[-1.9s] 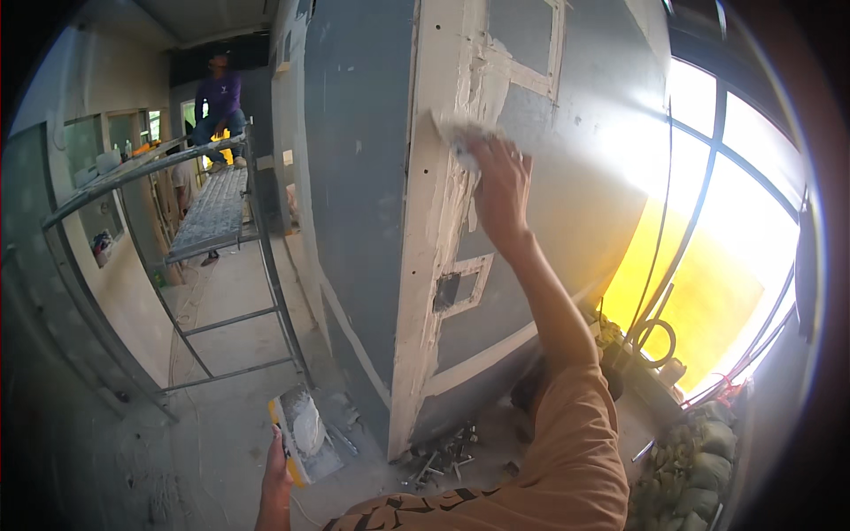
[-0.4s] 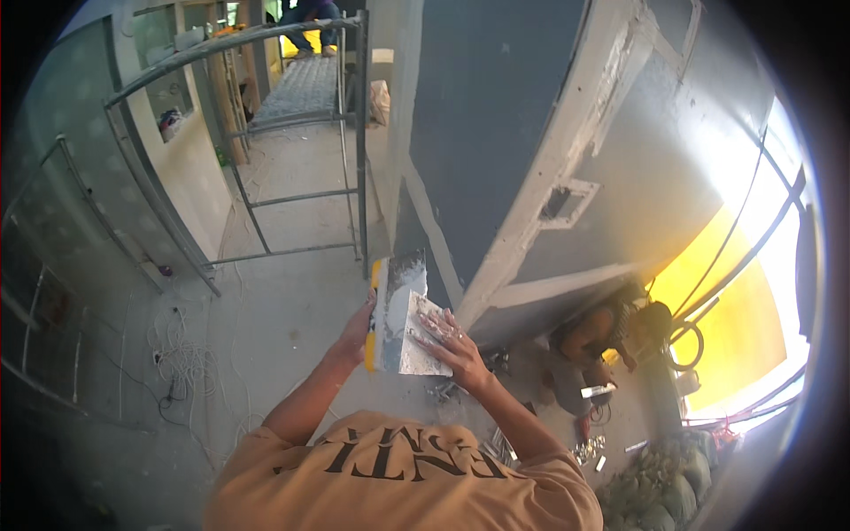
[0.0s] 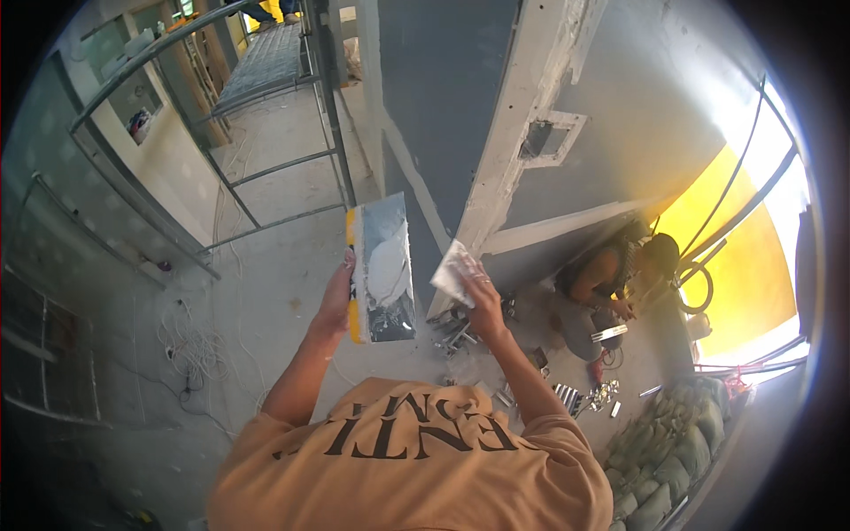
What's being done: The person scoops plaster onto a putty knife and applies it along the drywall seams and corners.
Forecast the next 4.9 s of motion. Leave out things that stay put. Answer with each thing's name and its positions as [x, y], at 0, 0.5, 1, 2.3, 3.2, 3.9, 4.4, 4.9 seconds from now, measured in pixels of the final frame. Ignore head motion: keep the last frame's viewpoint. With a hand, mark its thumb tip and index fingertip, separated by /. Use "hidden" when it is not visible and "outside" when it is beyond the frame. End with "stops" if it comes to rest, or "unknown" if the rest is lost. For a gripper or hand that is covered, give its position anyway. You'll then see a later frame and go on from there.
wide taping knife with yellow handle: [381, 269] [431, 262] [501, 295] [510, 302] [463, 287] [461, 250] [437, 251] [414, 249]
small flat metal putty scraper: [457, 273] [472, 320] [501, 319] [563, 304] [510, 303] [594, 161] [583, 129] [576, 163]
left hand: [347, 253]/[375, 254] [412, 243]/[414, 243] [503, 287]/[492, 282] [498, 280]/[508, 286] [446, 270]/[453, 269] [442, 233]/[458, 234] [418, 234]/[433, 234] [393, 229]/[413, 234]
right hand: [467, 291]/[457, 270] [481, 333]/[483, 314] [502, 324]/[505, 308] [568, 322]/[564, 306] [523, 318]/[517, 306] [598, 178]/[601, 160] [576, 150]/[575, 130] [577, 179]/[577, 156]

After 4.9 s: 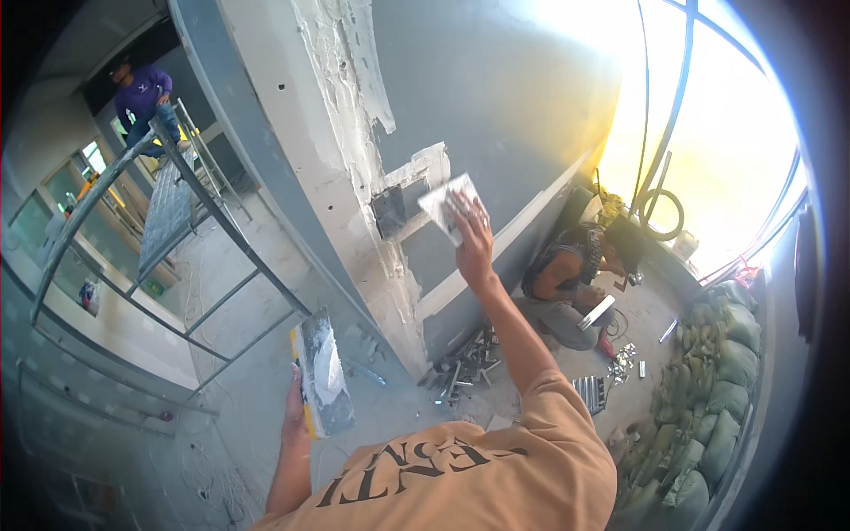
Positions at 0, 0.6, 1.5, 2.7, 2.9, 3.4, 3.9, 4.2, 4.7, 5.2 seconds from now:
wide taping knife with yellow handle: [321, 374] [302, 387] [341, 363] [311, 387] [313, 375] [315, 377] [306, 366] [317, 366] [332, 359] [321, 370]
small flat metal putty scraper: [453, 208] [437, 262] [389, 364] [433, 233] [435, 234] [435, 261] [336, 381] [375, 356] [383, 346] [412, 379]
left hand: [293, 366]/[317, 358] [272, 378]/[297, 371] [315, 361]/[327, 351] [279, 376]/[304, 371] [283, 363]/[310, 359] [284, 366]/[314, 359] [282, 358]/[307, 352] [284, 358]/[309, 351] [297, 357]/[322, 345] [289, 379]/[303, 368]
right hand: [464, 224]/[449, 201] [447, 286]/[438, 260] [395, 372]/[391, 358] [441, 245]/[433, 228] [445, 251]/[436, 234] [442, 281]/[444, 267] [351, 396]/[333, 386] [387, 372]/[372, 361] [396, 358]/[390, 350] [426, 380]/[423, 362]

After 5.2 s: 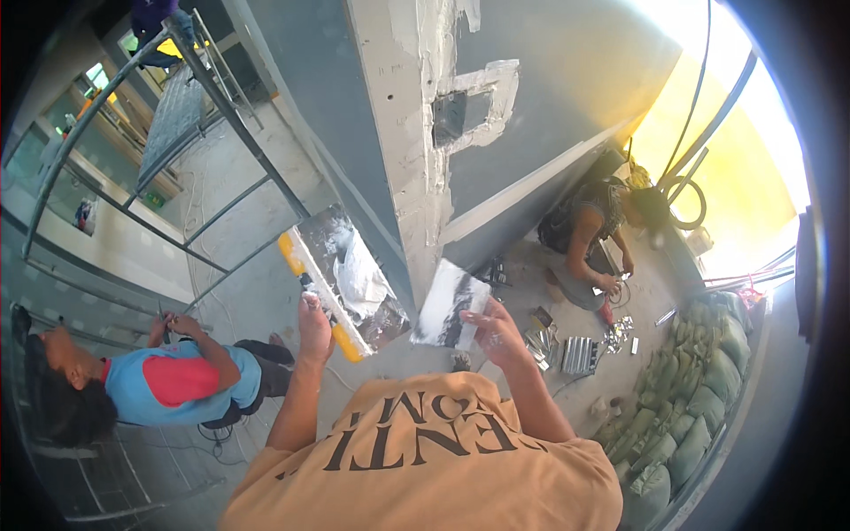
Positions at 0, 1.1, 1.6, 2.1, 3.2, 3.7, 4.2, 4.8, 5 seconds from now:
wide taping knife with yellow handle: [345, 281] [431, 259] [341, 277] [292, 298] [264, 289] [261, 294] [265, 300] [261, 304] [269, 293]
small flat metal putty scraper: [450, 305] [481, 243] [547, 133] [484, 82] [502, 72] [465, 72] [494, 7] [443, 11] [512, 32]
left hand: [308, 288]/[323, 277] [404, 267]/[405, 253] [292, 274]/[330, 264] [255, 285]/[288, 281] [228, 279]/[263, 272] [224, 284]/[258, 278] [226, 287]/[260, 282] [226, 289]/[260, 285] [234, 275]/[269, 271]
right hand: [466, 310]/[463, 289] [491, 251]/[477, 245] [562, 142]/[565, 120] [507, 114]/[494, 71] [524, 65]/[519, 61] [487, 53]/[482, 53] [479, 4]/[484, 5] outside [540, 33]/[541, 32]

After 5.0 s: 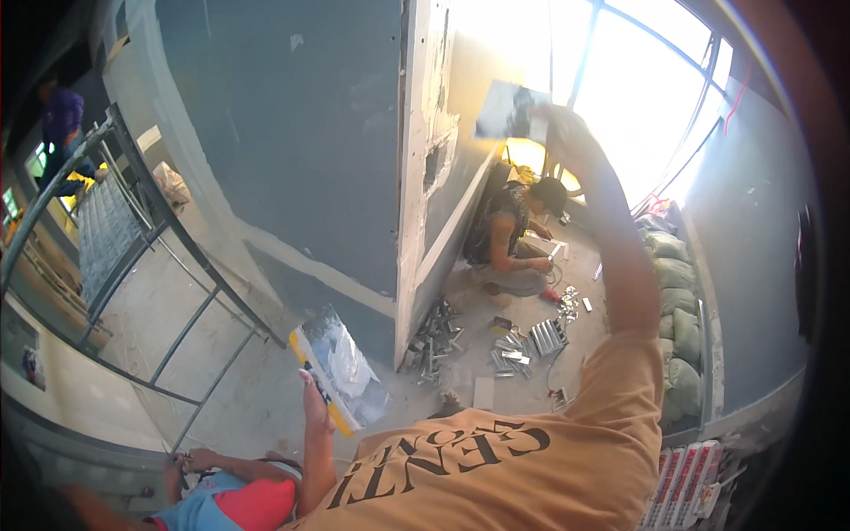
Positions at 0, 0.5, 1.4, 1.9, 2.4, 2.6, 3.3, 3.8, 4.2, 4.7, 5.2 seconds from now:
wide taping knife with yellow handle: [339, 372] [360, 345] [394, 329] [422, 334] [405, 342] [389, 355] [400, 349] [428, 318] [425, 311] [414, 313] [368, 377]
small flat metal putty scraper: [513, 113] [518, 72] [498, 127] [490, 144] [545, 26] outside [469, 158] [483, 318] [495, 265] [499, 271] [446, 218]
left hand: [299, 370]/[324, 355] [320, 346]/[343, 329] [365, 343]/[369, 320] [394, 348]/[393, 325] [370, 359]/[377, 334] [353, 373]/[363, 344] [365, 359]/[379, 337] [402, 322]/[419, 307] [400, 315]/[406, 298] [391, 324]/[387, 309] [338, 389]/[342, 368]
right hand: [531, 113]/[524, 110] [528, 94]/[529, 74] [512, 141]/[506, 118] [496, 153]/[490, 132] [557, 56]/[555, 30] outside [484, 173]/[470, 156] [496, 328]/[485, 335] [497, 283]/[491, 267] [504, 285]/[496, 269] [455, 239]/[449, 213]

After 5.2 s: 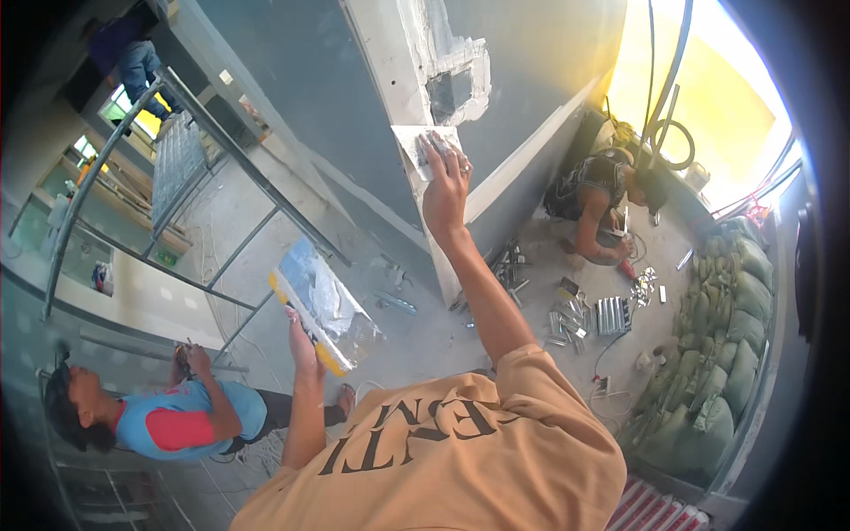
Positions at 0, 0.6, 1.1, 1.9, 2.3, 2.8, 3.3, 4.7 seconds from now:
wide taping knife with yellow handle: [325, 307] [310, 314] [330, 295] [378, 294] [396, 290] [375, 298] [385, 295] [428, 264]
small flat metal putty scraper: [426, 150] [415, 180] [465, 317] [426, 316] [426, 306] [440, 296] [391, 291] [533, 286]
left hand: [287, 311]/[307, 293] [274, 312]/[299, 299] [296, 296]/[315, 286] [364, 294]/[371, 280] [389, 286]/[386, 273] [365, 282]/[368, 281] [355, 278]/[383, 274] [381, 268]/[395, 246]
right hand: [441, 175]/[427, 144] [426, 210]/[416, 179] [470, 327]/[479, 309] [430, 321]/[439, 298] [428, 312]/[435, 292] [449, 305]/[448, 285] [428, 313]/[386, 298] [552, 287]/[539, 263]

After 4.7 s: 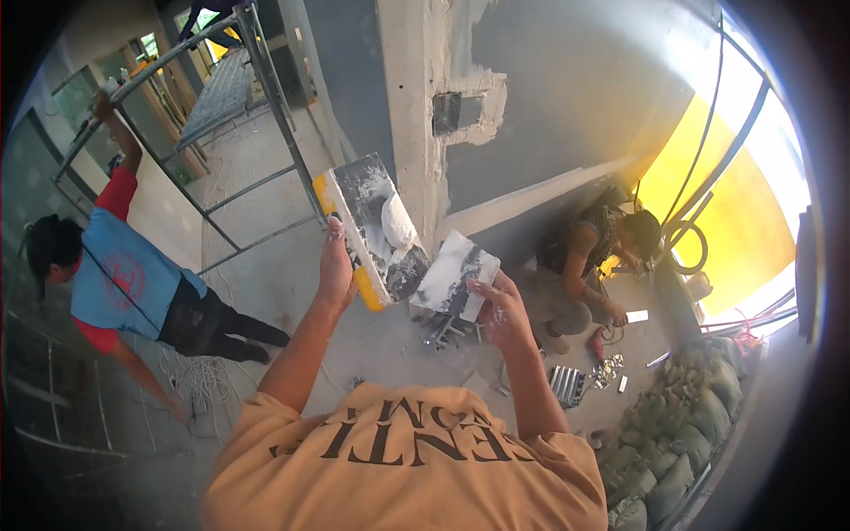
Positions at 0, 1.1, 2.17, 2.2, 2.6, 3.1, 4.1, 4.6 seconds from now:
wide taping knife with yellow handle: [372, 231] [301, 245] [286, 247] [290, 247] [320, 251] [333, 208] [314, 234] [398, 200]
small flat metal putty scraper: [456, 276] outside outside outside outside outside [496, 87] [426, 242]
left hand: [331, 218]/[353, 210] [269, 235]/[298, 227] [256, 244]/[277, 235] [258, 242]/[280, 233] [281, 240]/[305, 230] [290, 204]/[316, 195] [274, 230]/[299, 220] [378, 201]/[377, 190]
right hand: [472, 281]/[468, 260] outside outside outside outside [542, 10]/outside [485, 112]/[489, 89] [431, 253]/[436, 236]

